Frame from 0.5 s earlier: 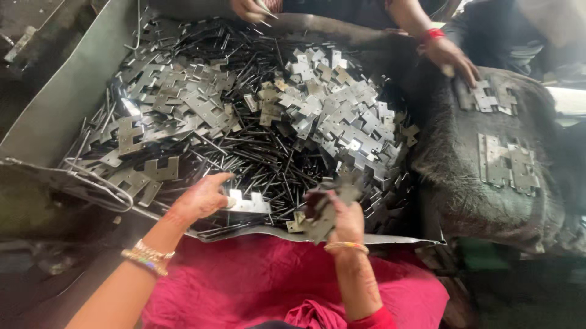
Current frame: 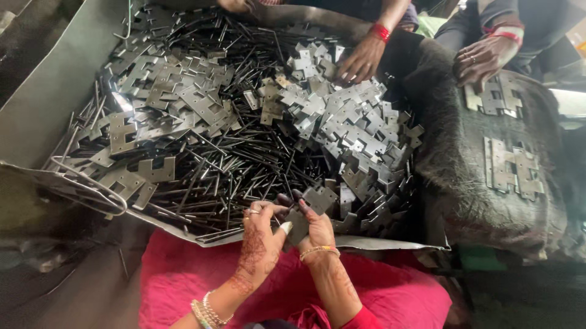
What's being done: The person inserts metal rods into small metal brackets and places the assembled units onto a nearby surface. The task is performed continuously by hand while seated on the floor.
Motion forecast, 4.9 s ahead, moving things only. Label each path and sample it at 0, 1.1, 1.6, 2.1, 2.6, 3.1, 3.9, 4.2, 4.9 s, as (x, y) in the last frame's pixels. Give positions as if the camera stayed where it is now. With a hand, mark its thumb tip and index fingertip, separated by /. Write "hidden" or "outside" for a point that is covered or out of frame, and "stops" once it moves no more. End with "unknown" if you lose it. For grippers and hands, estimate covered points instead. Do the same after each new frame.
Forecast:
steel hinge leaf: (311, 210) (460, 161) (492, 161) hidden hidden hidden hidden hidden hidden
steel hinge leaf: hidden hidden hidden (282, 180) (388, 214) (328, 215) (282, 198) (375, 193) hidden
left hand: (284, 226)/(279, 210) (190, 160)/(187, 156) (295, 213)/(285, 195) (247, 213)/(250, 200) (338, 178)/(328, 160) (260, 185)/(259, 171) (244, 157)/(238, 149) (183, 152)/(184, 145) (267, 203)/(272, 192)
right hand: (306, 197)/(298, 192) (453, 178)/(462, 168) (352, 197)/(344, 194) (288, 181)/(291, 177) (400, 193)/(393, 190) (333, 198)/(317, 194) (293, 209)/(294, 202) (380, 206)/(384, 201) (289, 223)/(290, 195)

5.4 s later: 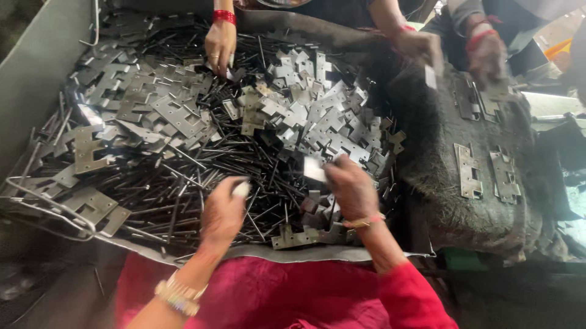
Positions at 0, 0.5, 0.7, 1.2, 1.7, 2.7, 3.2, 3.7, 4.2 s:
steel hinge leaf: (318, 170) (405, 212) (328, 222) (289, 218) (273, 220) (287, 228) (272, 204) (259, 208) (244, 234)
steel hinge leaf: hidden (319, 131) (267, 161) (278, 235) hidden hidden hidden hidden hidden
left hand: (244, 189)/(245, 181) (302, 147)/(297, 143) (274, 156)/(269, 148) (273, 214)/(260, 194) (257, 224)/(246, 205) (295, 216)/(286, 197) (270, 206)/(258, 182) (234, 205)/(228, 195) (211, 214)/(201, 214)
right hand: (331, 172)/(330, 169) (409, 202)/(400, 202) (327, 211)/(322, 201) (290, 209)/(278, 204) (285, 204)/(263, 202) (313, 204)/(279, 199) (276, 205)/(269, 196) (254, 205)/(254, 192) (261, 238)/(260, 225)

